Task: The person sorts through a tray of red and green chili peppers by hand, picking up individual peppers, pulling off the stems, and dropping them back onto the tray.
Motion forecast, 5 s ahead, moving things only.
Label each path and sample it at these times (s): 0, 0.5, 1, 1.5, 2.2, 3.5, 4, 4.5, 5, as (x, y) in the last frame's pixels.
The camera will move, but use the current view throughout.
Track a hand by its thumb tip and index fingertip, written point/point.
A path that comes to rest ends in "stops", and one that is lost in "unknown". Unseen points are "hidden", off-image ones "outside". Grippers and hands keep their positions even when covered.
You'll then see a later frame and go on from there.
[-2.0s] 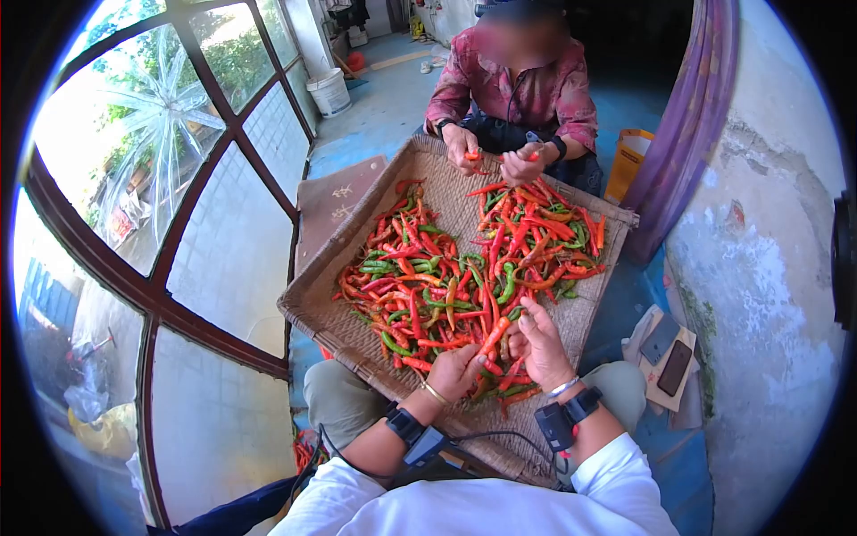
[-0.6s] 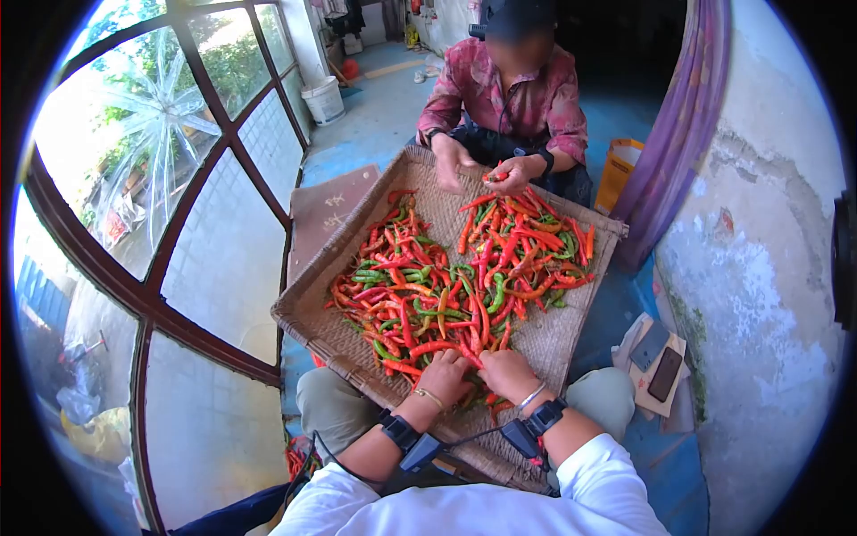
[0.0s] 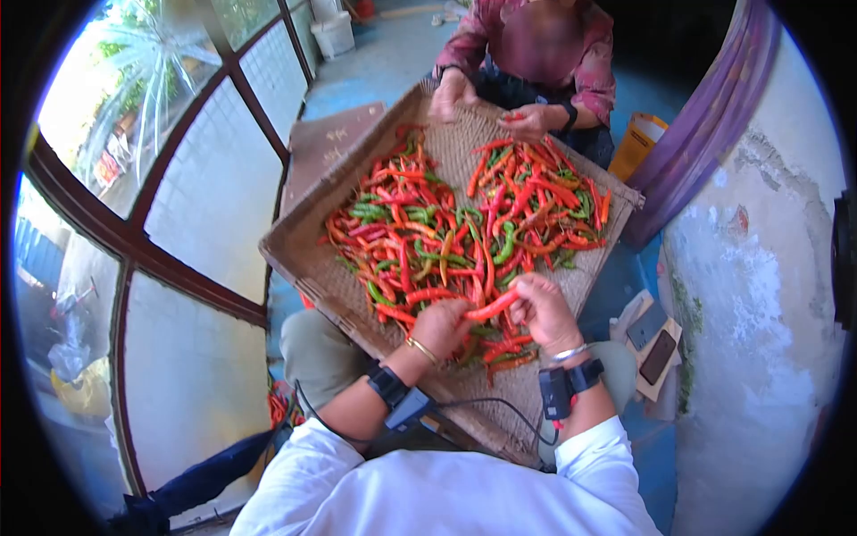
orange chili pepper: hidden hidden hidden hidden hidden (478, 288) (494, 282) hidden hidden
left hand: (473, 319)/(469, 310) (469, 336)/(466, 326) (468, 337)/(469, 324) (472, 328)/(467, 319) (466, 321)/(463, 305) (473, 291)/(476, 284) (480, 297)/(485, 280) (465, 299)/(463, 283) (477, 300)/(472, 297)
right hand: (522, 285)/(514, 287) (571, 231)/(563, 216) (477, 311)/(490, 304) (488, 323)/(493, 321) (515, 274)/(509, 270) (478, 288)/(478, 271) (510, 266)/(501, 274) (507, 243)/(503, 246) (475, 281)/(476, 272)

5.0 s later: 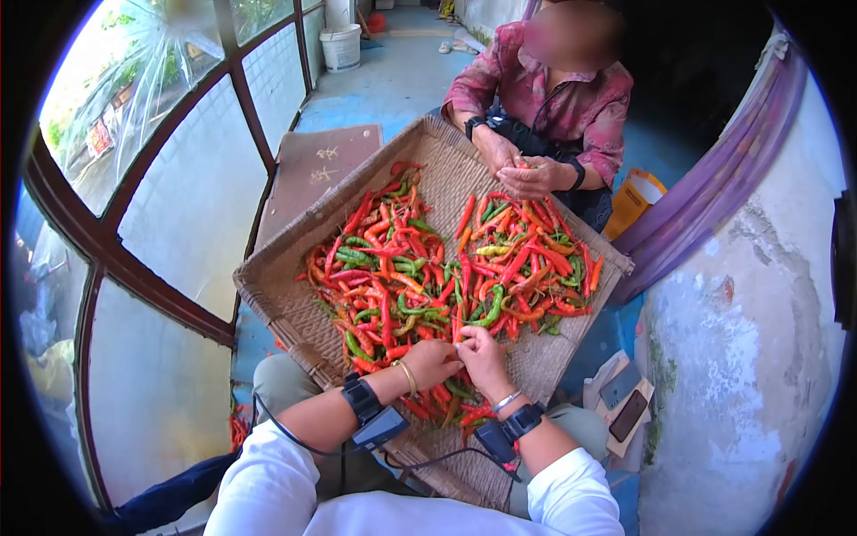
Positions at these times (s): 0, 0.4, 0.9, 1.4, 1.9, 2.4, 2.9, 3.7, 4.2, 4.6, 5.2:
orange-red chili pepper: hidden (466, 352) (481, 346) (460, 236) (460, 236) (460, 236) (460, 236) hidden hidden hidden hidden
long red chili pepper: hidden hidden hidden (462, 349) (457, 347) (481, 365) (446, 375) hidden hidden hidden hidden
green chili pepper: hidden hidden hidden hidden hidden hidden hidden (438, 320) (457, 319) (484, 321) (468, 255)
left hand: (460, 366)/(454, 361) (462, 351)/(465, 357) (462, 377)/(460, 367) (455, 370)/(456, 355) (454, 368)/(460, 345) (449, 352)/(453, 338) (433, 336)/(430, 319) (428, 353)/(418, 341) (446, 355)/(443, 338) (453, 351)/(452, 344) (428, 327)/(427, 312)
right hand: (458, 345)/(460, 335) (465, 353)/(458, 340) (484, 336)/(484, 344) (473, 335)/(477, 315) (457, 351)/(453, 334) (475, 352)/(467, 342) (451, 392)/(448, 389) (445, 339)/(450, 311) (452, 338)/(452, 339) (482, 325)/(476, 323) (487, 306)/(483, 295)

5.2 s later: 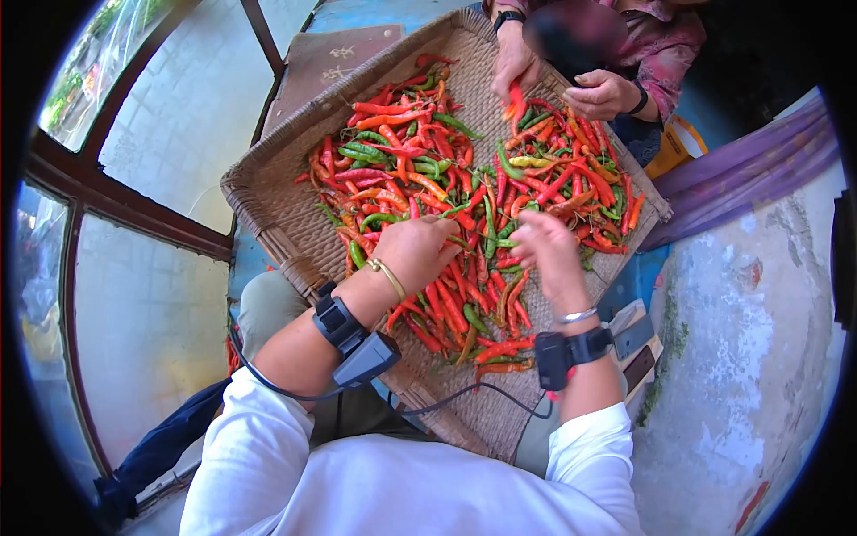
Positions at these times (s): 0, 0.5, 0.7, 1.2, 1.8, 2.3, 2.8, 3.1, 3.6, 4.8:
olive-green chili pepper: hidden (460, 243) (459, 252) (474, 243) (496, 258) hidden hidden hidden hidden hidden
crimson chili pepper: hidden (415, 216) (415, 216) (415, 216) (415, 216) (438, 226) (452, 240) (475, 237) (498, 254) hidden
left hand: (452, 245)/(453, 226) (439, 260)/(435, 252) (436, 260)/(435, 256) (483, 253)/(474, 269) (487, 303)/(485, 298) (438, 263)/(426, 251) (446, 260)/(446, 213) (467, 244)/(476, 218) (477, 249)/(477, 267) (461, 333)/(471, 317)
right hand: (525, 227)/(520, 213) (472, 265)/(476, 255) (466, 266)/(471, 258) (480, 278)/(486, 280) (492, 271)/(487, 275) (581, 194)/(564, 187) (470, 275)/(467, 265) (475, 275)/(473, 257) (528, 245)/(530, 241) (517, 304)/(516, 295)

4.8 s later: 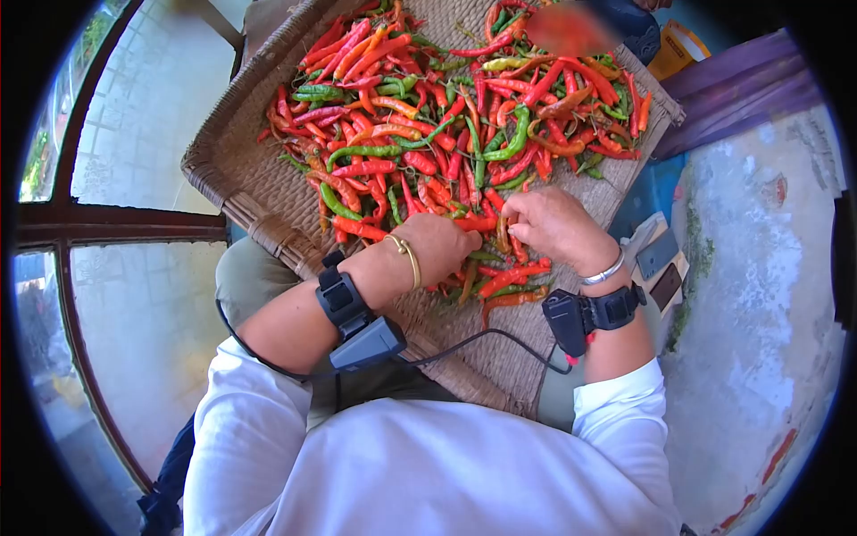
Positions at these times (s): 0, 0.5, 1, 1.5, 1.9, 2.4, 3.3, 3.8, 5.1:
orange-green chili pepper: (503, 232) (500, 238) (493, 197) (591, 76) hidden hidden hidden hidden hidden
plump red chili pepper: (475, 224) (475, 224) (476, 220) (476, 216) (472, 229) (544, 139) hidden hidden hidden
yellow-green chili pepper: hidden hidden hidden hidden hidden hidden (452, 218) (470, 175) hidden
slim green chili pepper: (487, 256) (487, 256) (487, 256) (487, 256) (487, 256) (487, 256) (487, 256) (487, 256) (469, 226)
left hand: (458, 266)/(467, 246) (453, 260)/(459, 247) (486, 233)/(472, 223) (460, 228)/(456, 214) (442, 228)/(435, 231) (441, 211)/(432, 200) (443, 228)/(428, 211) (476, 197)/(462, 204) (464, 242)/(462, 220)
right hand: (518, 225)/(515, 214) (512, 233)/(502, 228) (498, 198)/(496, 193) (610, 109)/(595, 102) (480, 233)/(477, 216) (569, 152)/(559, 144) (462, 226)/(463, 212) (458, 218)/(461, 229) (500, 216)/(511, 234)

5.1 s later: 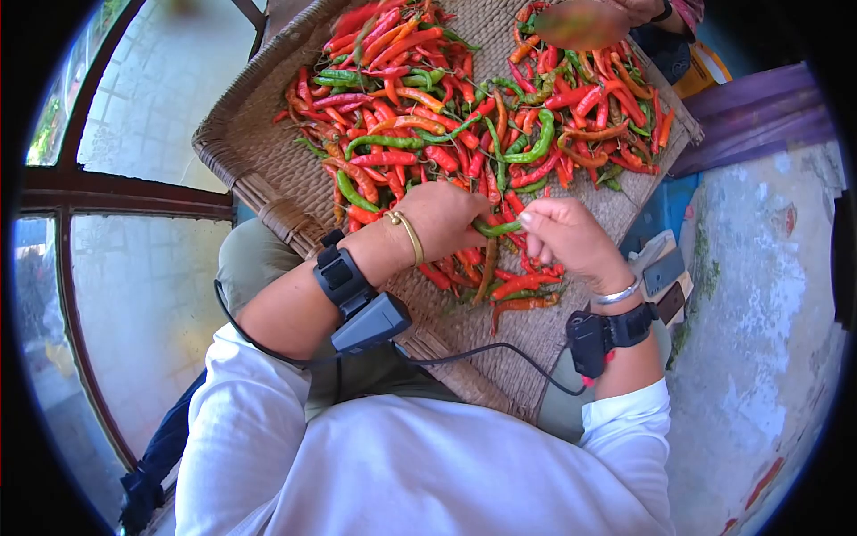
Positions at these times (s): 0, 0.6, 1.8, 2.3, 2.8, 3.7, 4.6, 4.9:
brownish-green chili pepper: (487, 268) (488, 272) (546, 160) (509, 28) stops
bright red chili pepper: (518, 285) (518, 285) (518, 285) (511, 292) (496, 295) hidden hidden hidden
left hand: (482, 243)/(481, 221) (464, 234)/(463, 217) (482, 241)/(470, 221) (471, 280)/(470, 265) (474, 291)/(483, 271) (498, 279)/(493, 269) (465, 294)/(467, 280) (485, 290)/(480, 275)
right hand: (522, 220)/(530, 240) (506, 255)/(499, 250) (596, 139)/(574, 143) (527, 291)/(521, 277) (525, 286)/(526, 275) (582, 154)/(573, 154) (507, 311)/(509, 294) (518, 297)/(516, 283)

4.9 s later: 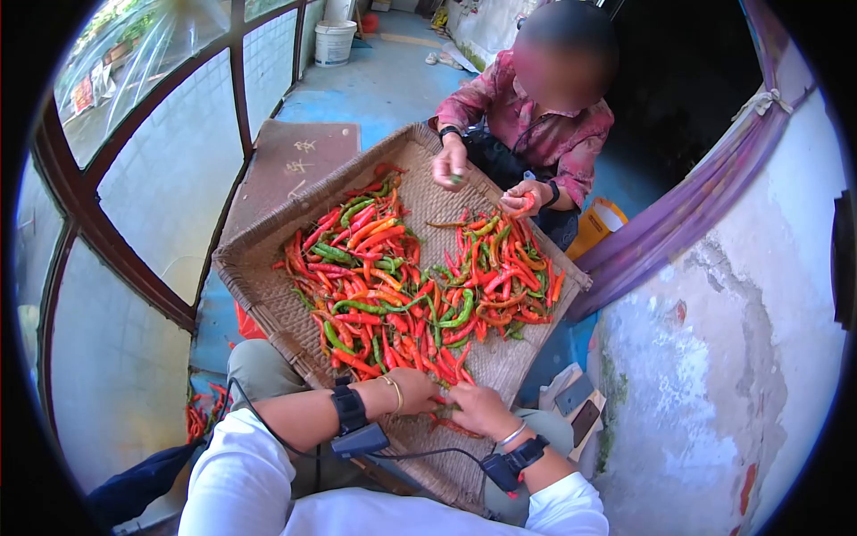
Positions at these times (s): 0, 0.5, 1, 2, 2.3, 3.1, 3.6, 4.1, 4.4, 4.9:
short green chili pepper: (443, 399) (457, 362) hidden hidden hidden hidden hidden hidden hidden hidden
long red chili pepper: hidden hidden hidden hidden hidden (436, 341) (450, 353) (497, 256) (493, 243) hidden
green chili pepper: hidden hidden hidden hidden hidden hidden hidden hidden (447, 363) (431, 350)
left hand: (431, 407)/(426, 399) (451, 389)/(447, 389) (432, 396)/(430, 389) (378, 250)/(366, 225) (380, 256)/(367, 242) (428, 357)/(417, 347) (436, 373)/(427, 362) (425, 377)/(416, 370) (444, 372)/(439, 366) (436, 310)/(441, 313)
right hand: (454, 412)/(452, 401) (465, 339)/(461, 350) (451, 362)/(449, 351) (432, 413)/(438, 403) (431, 403)/(435, 394) (450, 333)/(443, 341) (460, 334)/(456, 338) (536, 260)/(522, 259) (448, 343)/(440, 334) (435, 354)/(432, 361)

